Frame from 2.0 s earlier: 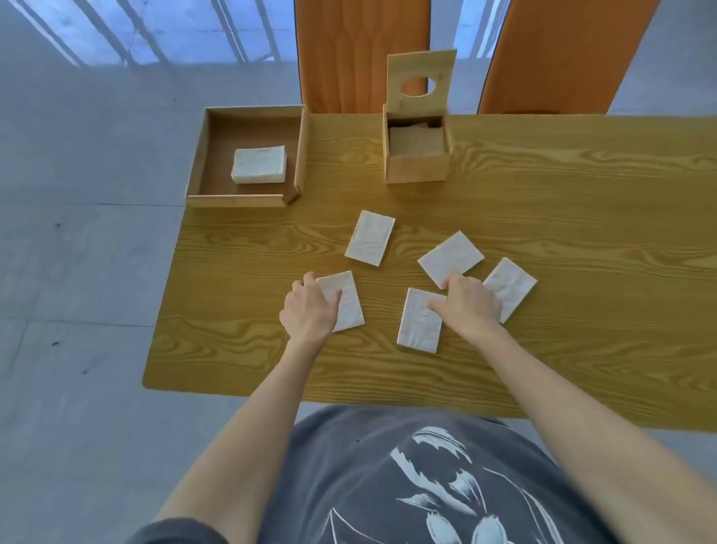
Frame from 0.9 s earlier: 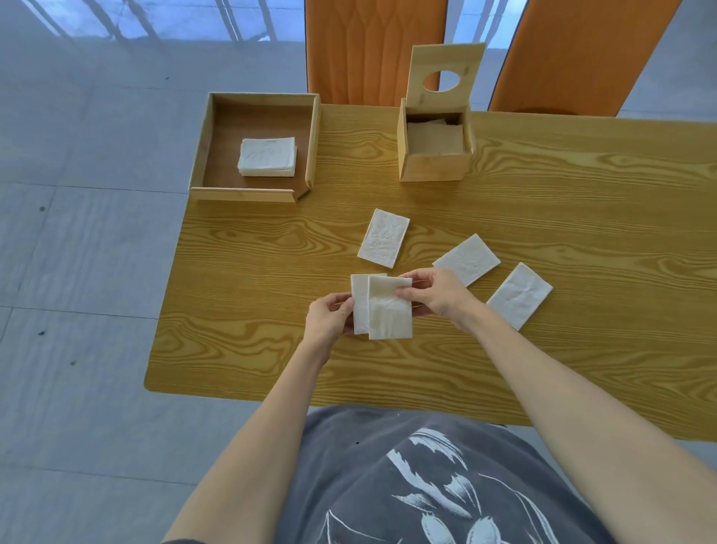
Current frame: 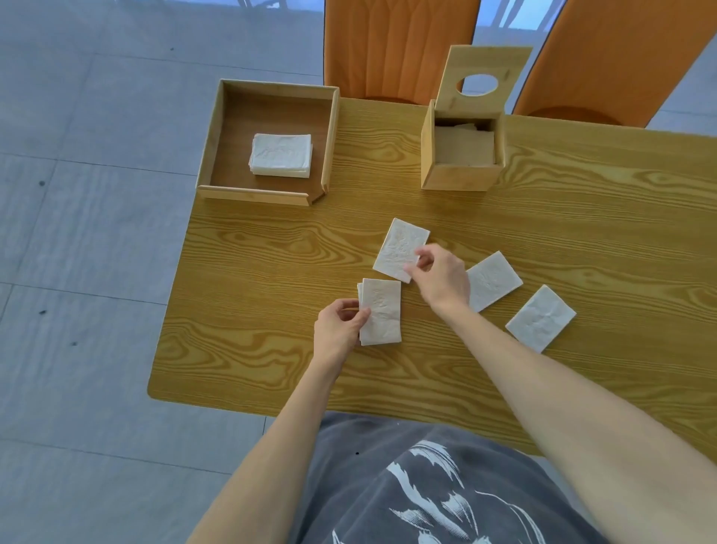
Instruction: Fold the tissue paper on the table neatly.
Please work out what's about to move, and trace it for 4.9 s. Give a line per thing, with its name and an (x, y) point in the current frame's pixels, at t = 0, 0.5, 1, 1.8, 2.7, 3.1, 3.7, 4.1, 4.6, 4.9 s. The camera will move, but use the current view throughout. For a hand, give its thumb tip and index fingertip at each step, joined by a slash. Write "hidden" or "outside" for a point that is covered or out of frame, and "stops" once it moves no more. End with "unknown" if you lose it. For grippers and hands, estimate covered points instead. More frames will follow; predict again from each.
white folded tissue: (381, 312) (366, 304) (376, 301) hidden hidden hidden hidden hidden hidden hidden
white folded tissue: (401, 249) (398, 250) (427, 247) (399, 305) (413, 297) (414, 297) hidden hidden hidden hidden
white folded tissue: (491, 280) (491, 280) (491, 280) (491, 280) (482, 283) (485, 267) (417, 299) (414, 297) (430, 303) (443, 306)
left hand: (369, 306)/(364, 304) (353, 303)/(349, 298) (361, 305)/(356, 294) (393, 307)/(380, 296) (405, 301)/(394, 288) (398, 289)/(398, 289) (402, 286)/(399, 291) (410, 302)/(397, 292) (426, 306)/(412, 295) (438, 308)/(425, 296)
right hand: (406, 262)/(416, 253) (406, 244)/(426, 231) (443, 236)/(444, 234) (406, 290)/(412, 285) (499, 279)/(517, 271) (500, 261)/(499, 254) (428, 284)/(427, 280) (424, 282)/(428, 268) (538, 292)/(549, 282) (543, 319)/(575, 318)

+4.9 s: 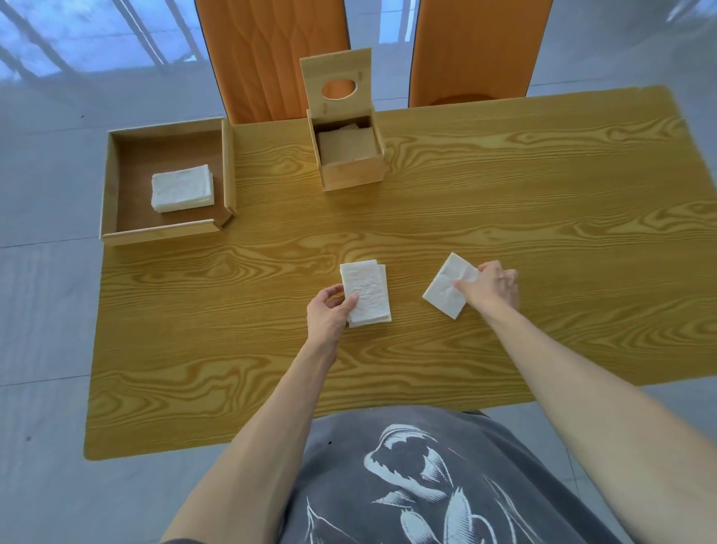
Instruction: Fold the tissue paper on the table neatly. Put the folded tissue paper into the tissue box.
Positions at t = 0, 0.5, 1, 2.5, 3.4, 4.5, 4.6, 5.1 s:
white folded tissue: (453, 285) (435, 273) (383, 293) (357, 273) (350, 166) (349, 146) stops
left hand: (357, 294)/(345, 287) (357, 296)/(347, 290) (353, 294)/(348, 293) (347, 280)/(340, 264) (326, 160)/(319, 154) (322, 120)/(318, 126) (321, 121)/(318, 125) (320, 135)/(309, 135)
right hand: (457, 282)/(486, 274) (446, 262)/(447, 263) (384, 276)/(388, 274) (379, 268)/(373, 260) (375, 155)/(379, 147) (367, 114)/(374, 122) stops

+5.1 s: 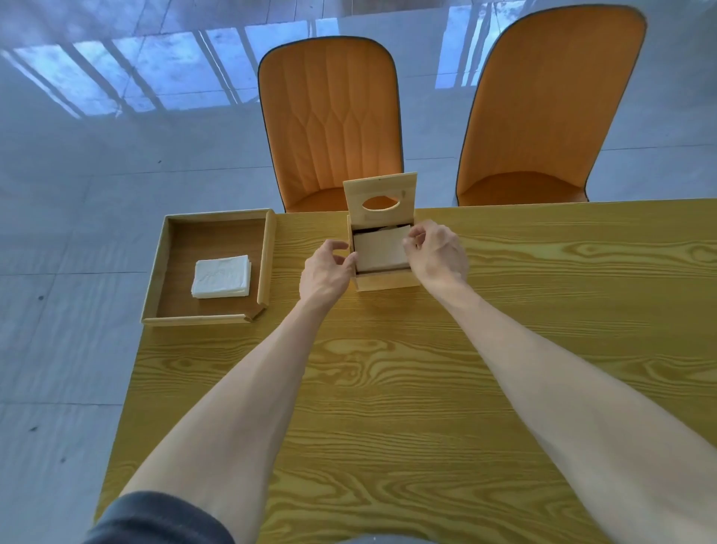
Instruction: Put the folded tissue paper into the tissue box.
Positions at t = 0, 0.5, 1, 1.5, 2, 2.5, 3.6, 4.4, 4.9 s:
thick stack of white tissues: (222, 276) (222, 276) (222, 276) (215, 277) (218, 276) (211, 279) (200, 284) (366, 256) (378, 245)
left hand: (356, 250)/(346, 244) (269, 312)/(264, 297) (172, 304)/(172, 294) (180, 273)/(174, 267) (191, 274)/(184, 273) (197, 282)/(190, 275) (189, 280)/(189, 273) (346, 241)/(336, 238) (358, 229)/(348, 229)
right hand: (408, 237)/(414, 234) (320, 288)/(333, 268) (224, 287)/(239, 273) (219, 270)/(237, 269) (231, 273)/(234, 277) (228, 277)/(231, 281) (227, 280)/(232, 272) (396, 241)/(406, 233) (406, 230)/(415, 229)

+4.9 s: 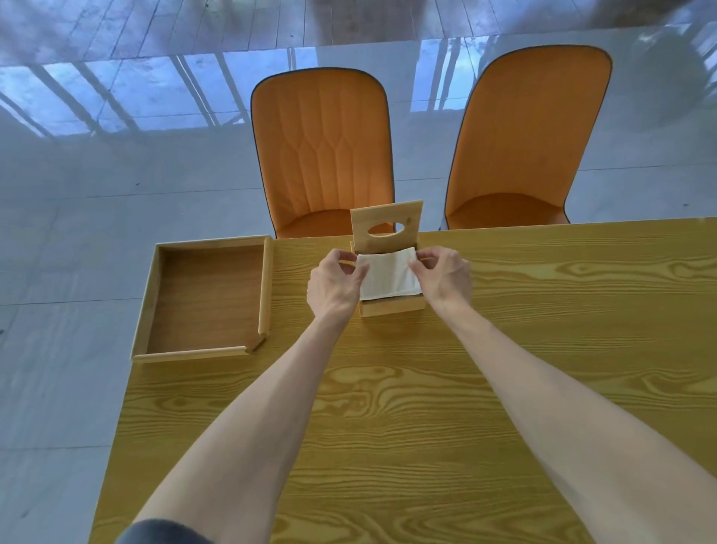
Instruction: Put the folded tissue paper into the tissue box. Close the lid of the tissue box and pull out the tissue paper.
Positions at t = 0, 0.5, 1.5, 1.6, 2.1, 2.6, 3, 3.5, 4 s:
wooden tissue box lid with oval hole: (387, 227) (387, 227) (386, 228) (386, 229) (390, 243) (390, 265) stops
left hand: (365, 257)/(354, 257) (368, 264)/(352, 254) (350, 205)/(347, 220) (349, 202)/(346, 219) (360, 235)/(353, 242) (369, 293)/(353, 289) (367, 299)/(353, 289) (366, 286)/(349, 275) (376, 286)/(352, 256)
right hand: (412, 257)/(419, 255) (416, 260)/(424, 256) (421, 189)/(424, 208) (421, 189)/(422, 209) (424, 228)/(425, 234) (425, 281)/(432, 271) (421, 288)/(431, 271) (399, 270)/(402, 256) (380, 265)/(385, 256)

